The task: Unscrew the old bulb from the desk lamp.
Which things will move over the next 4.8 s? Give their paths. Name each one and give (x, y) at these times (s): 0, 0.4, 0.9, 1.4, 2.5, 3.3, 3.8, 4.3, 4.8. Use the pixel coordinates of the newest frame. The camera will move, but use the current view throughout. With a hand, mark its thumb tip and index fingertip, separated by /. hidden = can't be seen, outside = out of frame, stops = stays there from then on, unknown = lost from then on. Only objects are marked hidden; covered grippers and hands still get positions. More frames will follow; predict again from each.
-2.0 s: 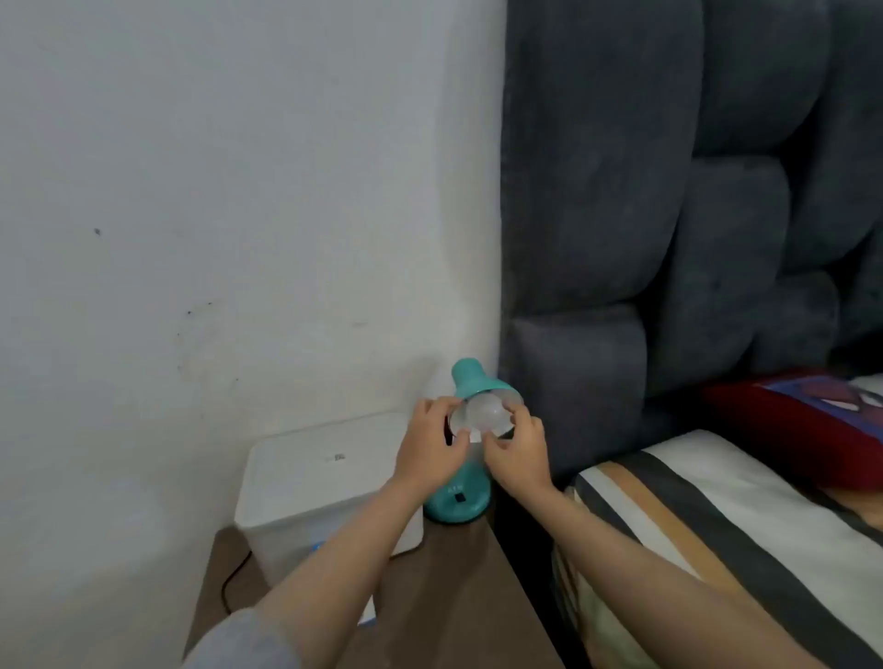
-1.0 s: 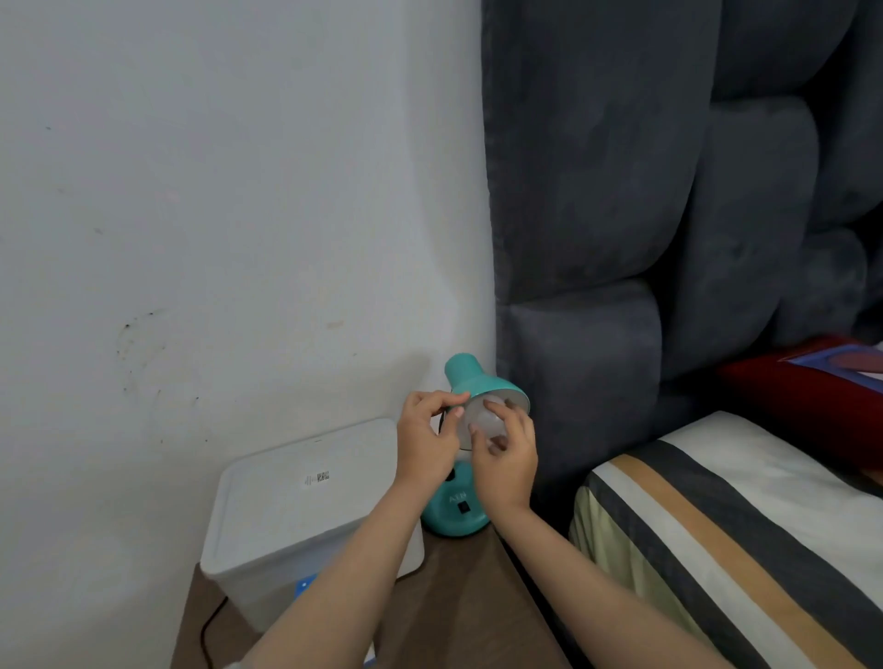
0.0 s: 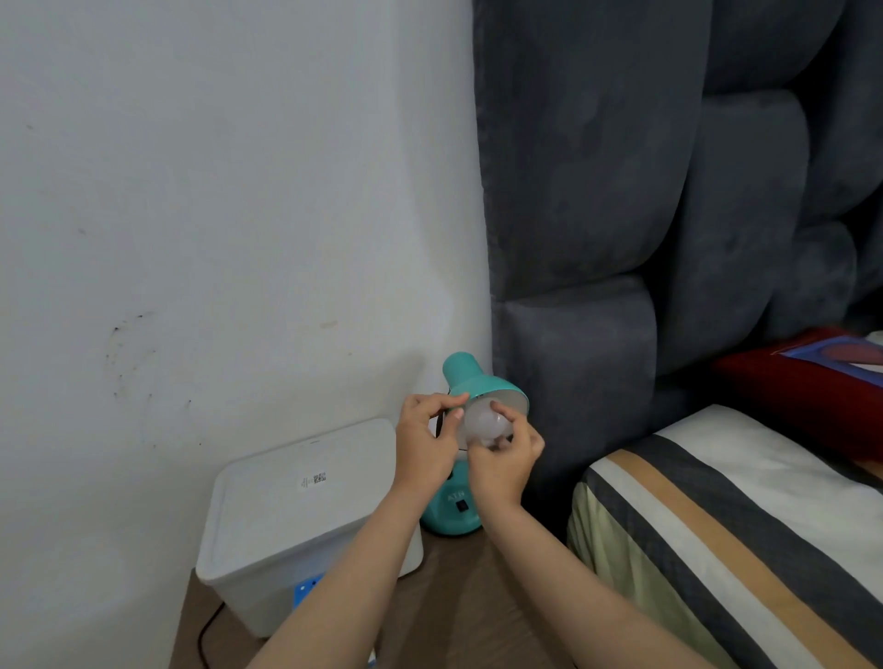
right hand: (466, 434)/(489, 402) (468, 432)/(492, 402) (467, 419)/(506, 406) (475, 408)/(509, 403) (471, 419)/(507, 404) (473, 425)/(501, 411) (470, 419)/(500, 408) (468, 417)/(519, 403) (473, 424)/(497, 409)

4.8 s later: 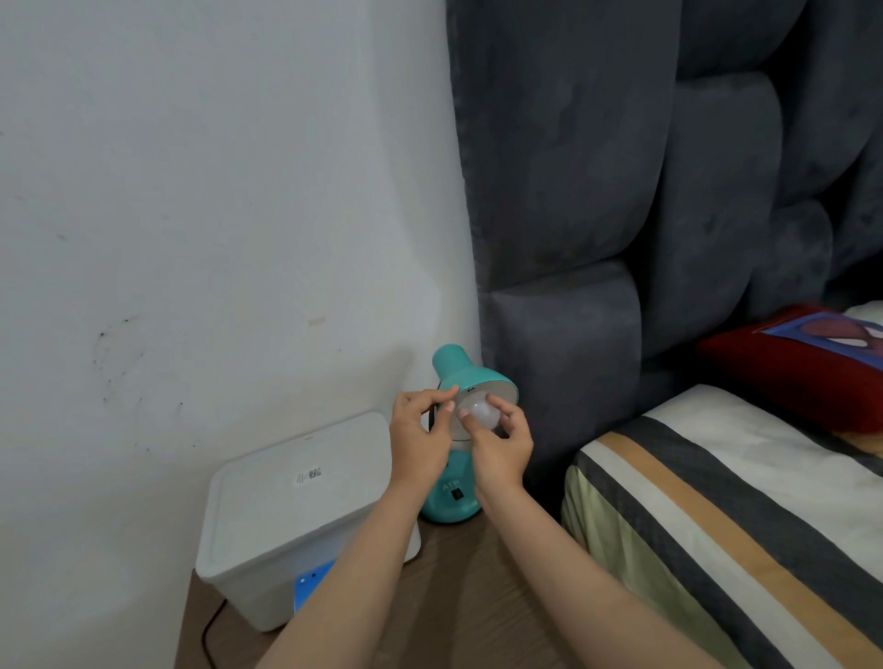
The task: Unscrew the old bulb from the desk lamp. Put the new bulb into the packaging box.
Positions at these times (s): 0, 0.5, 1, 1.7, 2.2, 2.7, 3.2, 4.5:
white light bulb: (479, 412) (485, 418) (465, 498) (397, 603) (391, 613) hidden hidden (398, 624)
white light bulb: hidden hidden hidden hidden hidden hidden (325, 632) (318, 612)
blue and white bulb packaging box: (308, 586) (308, 586) (308, 586) (324, 626) (318, 631) (310, 644) outside outside
left hand: (449, 401)/(458, 388) (447, 402)/(456, 387) (405, 486)/(400, 457) (326, 601)/(302, 577) (326, 604)/(296, 581) (312, 640)/(298, 609) (326, 663)/(294, 593) outside/(288, 605)
right hand: (463, 413)/(485, 397) (470, 424)/(503, 402) (435, 523)/(466, 486) (370, 624)/(401, 598) (368, 608)/(388, 570) (341, 623)/(346, 591) (346, 624)/(348, 555) (310, 617)/(320, 562)

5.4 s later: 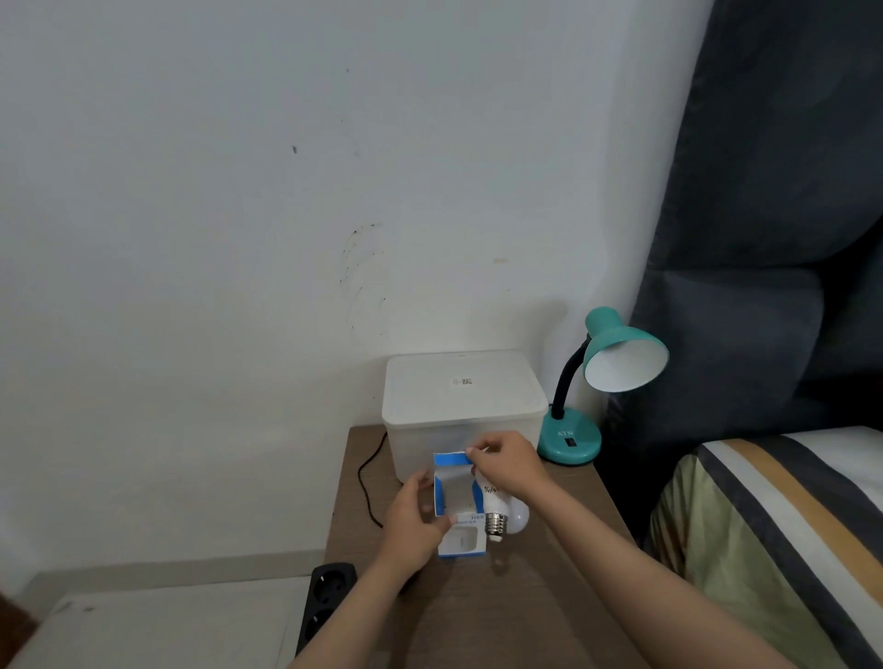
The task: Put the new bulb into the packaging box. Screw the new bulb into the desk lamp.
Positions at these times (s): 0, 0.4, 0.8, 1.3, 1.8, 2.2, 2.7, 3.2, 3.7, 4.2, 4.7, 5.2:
white light bulb: (495, 503) (515, 549) (511, 553) (524, 500) (622, 431) (657, 389) (638, 364) (626, 369) stops
blue and white bulb packaging box: (459, 513) (461, 515) (462, 515) (465, 509) (499, 512) stops
left hand: (455, 515)/(433, 467) (454, 518)/(449, 481) (454, 513)/(452, 492) (457, 510)/(459, 488) (540, 441)/(538, 414) (607, 370)/(612, 347) (602, 349)/(623, 337) stops
right hand: (468, 448)/(465, 454) (474, 496)/(470, 487) (473, 496)/(471, 490) (523, 484)/(516, 467) (630, 419)/(631, 415) (634, 396)/(668, 377) (613, 366)/(645, 351) (605, 376)/(639, 361) stops

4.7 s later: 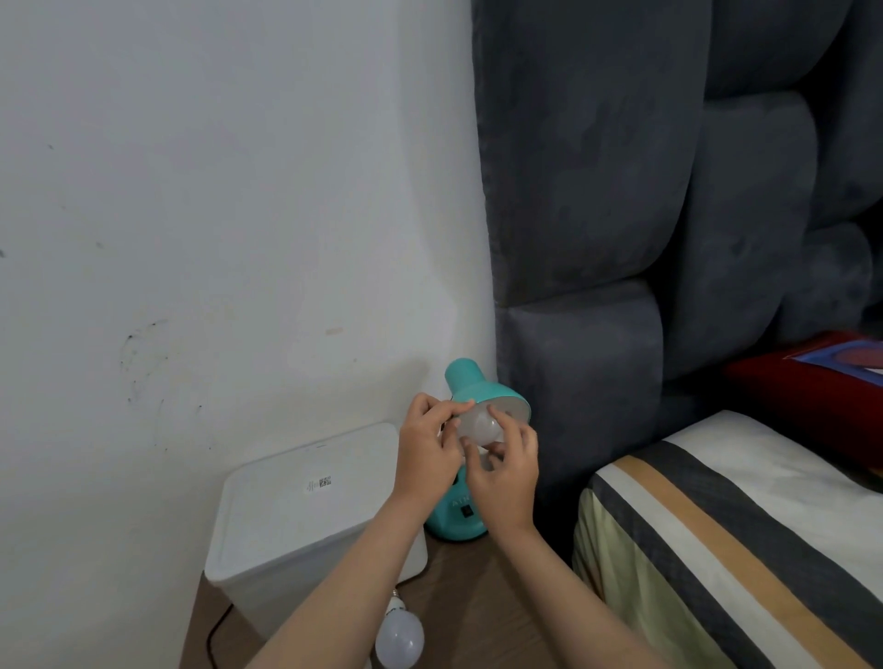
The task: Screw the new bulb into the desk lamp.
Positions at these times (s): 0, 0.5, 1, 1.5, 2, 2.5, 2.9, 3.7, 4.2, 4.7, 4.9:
right hand: (465, 443)/(490, 409) (473, 441)/(498, 411) (471, 440)/(497, 410) (479, 432)/(505, 418) (469, 441)/(502, 414) (470, 430)/(495, 413) (469, 440)/(498, 413) (475, 432)/(507, 411) (472, 441)/(502, 415) (472, 430)/(509, 407) (472, 434)/(499, 411)

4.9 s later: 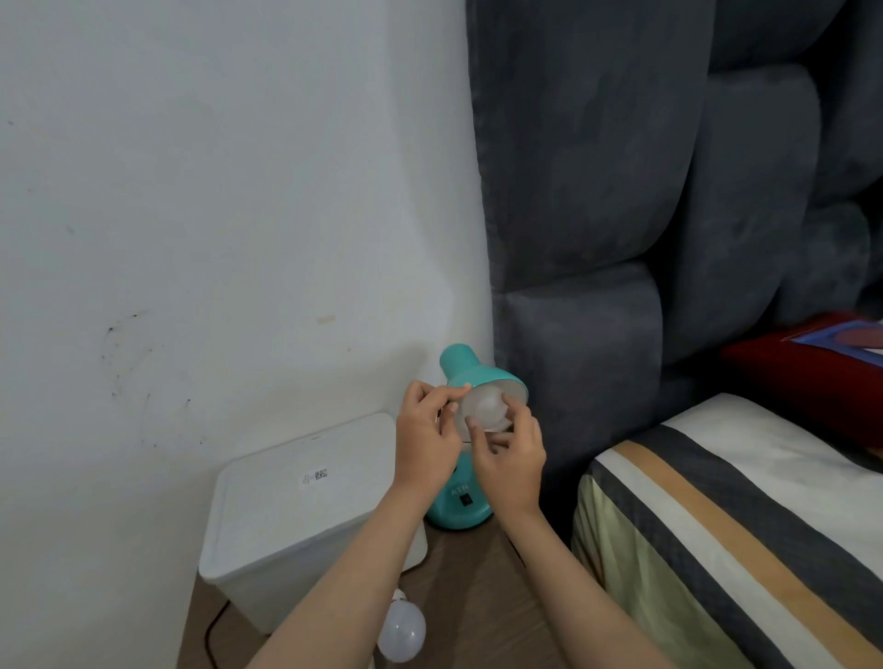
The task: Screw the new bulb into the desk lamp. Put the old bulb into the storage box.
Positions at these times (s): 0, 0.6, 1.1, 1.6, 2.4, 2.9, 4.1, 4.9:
white storage box lid: (315, 480) (315, 480) (315, 480) (315, 480) (315, 480) (319, 480) (401, 653) outside
left hand: (452, 403)/(469, 386) (454, 404)/(471, 387) (452, 403)/(469, 387) (452, 404)/(468, 386) (406, 457)/(400, 423) (299, 552)/(224, 511) outside outside
right hand: (471, 423)/(498, 399) (471, 419)/(501, 393) (471, 411)/(500, 397) (466, 420)/(496, 390) (459, 455)/(479, 433) (344, 535)/(384, 437) outside/(486, 648) outside

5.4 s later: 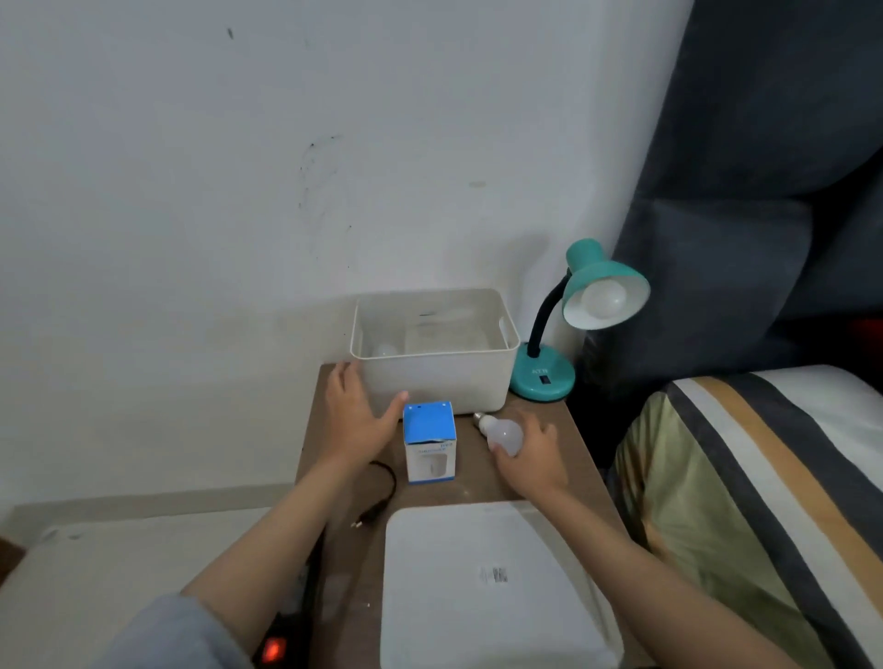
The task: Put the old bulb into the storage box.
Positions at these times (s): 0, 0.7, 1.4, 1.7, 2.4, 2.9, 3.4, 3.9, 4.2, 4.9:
white light bulb: (502, 435) (478, 320) (448, 311) (451, 316) (451, 316) (451, 316) (451, 316) hidden hidden hidden
white storage box lid: (494, 585) (494, 585) (494, 585) (494, 585) (487, 564) (489, 542) (453, 404) (440, 315) (438, 321) (437, 327)
left hand: (405, 392)/(358, 358) (405, 349)/(361, 330) (403, 350)/(365, 329) (406, 348)/(350, 336) (430, 618)/(395, 590) (424, 610)/(396, 576) (382, 456)/(357, 432) (400, 333)/(374, 320) (403, 337)/(370, 321) (406, 341)/(373, 307)
right hand: (493, 444)/(517, 417) (471, 339)/(482, 302) (452, 320)/(461, 294) (458, 329)/(469, 299) (563, 622)/(582, 575) (554, 611)/(579, 562) (518, 458)/(539, 418) (485, 326)/(503, 312) (477, 329)/(495, 316) (455, 324)/(477, 297)

